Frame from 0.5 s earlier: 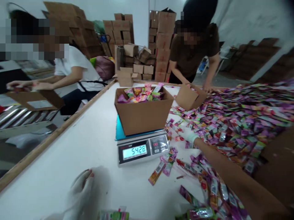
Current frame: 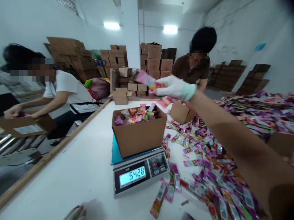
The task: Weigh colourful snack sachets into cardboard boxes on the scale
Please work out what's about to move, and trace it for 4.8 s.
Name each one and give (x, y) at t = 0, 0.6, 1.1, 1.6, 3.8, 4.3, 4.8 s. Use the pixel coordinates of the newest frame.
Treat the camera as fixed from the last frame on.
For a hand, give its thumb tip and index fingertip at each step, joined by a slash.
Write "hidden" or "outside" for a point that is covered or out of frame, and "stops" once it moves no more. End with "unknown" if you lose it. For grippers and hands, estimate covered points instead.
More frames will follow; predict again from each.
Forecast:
labelled cardboard box of sachets: hidden hidden hidden hidden outside (183, 132) (135, 133)
right hand: (152, 97)/(154, 96) (183, 160)/(180, 157) (184, 183)/(180, 184) (183, 183)/(179, 182) outside (210, 157)/(209, 155) (145, 129)/(142, 113)

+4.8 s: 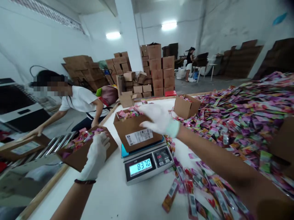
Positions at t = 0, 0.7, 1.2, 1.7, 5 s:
labelled cardboard box of sachets: (138, 130) (140, 125) (135, 127) (134, 125) (145, 124)
left hand: (98, 133)/(108, 133) (88, 105)/(98, 104) (133, 130)/(131, 124) (135, 134)/(134, 120) (114, 175)/(115, 173)
right hand: (142, 124)/(138, 111) (211, 163)/(208, 161) (203, 204)/(195, 165) (208, 162)/(204, 147) (191, 150)/(189, 137)

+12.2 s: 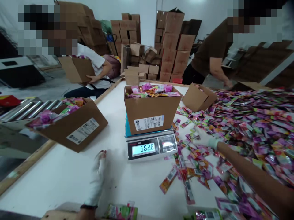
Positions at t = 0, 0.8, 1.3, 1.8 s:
left hand: (104, 154)/(104, 152) (137, 95)/(137, 88) (154, 100)/(149, 95) (136, 82)/(135, 77)
right hand: (191, 136)/(190, 127) (184, 97)/(180, 92) (160, 91)/(160, 91) unknown

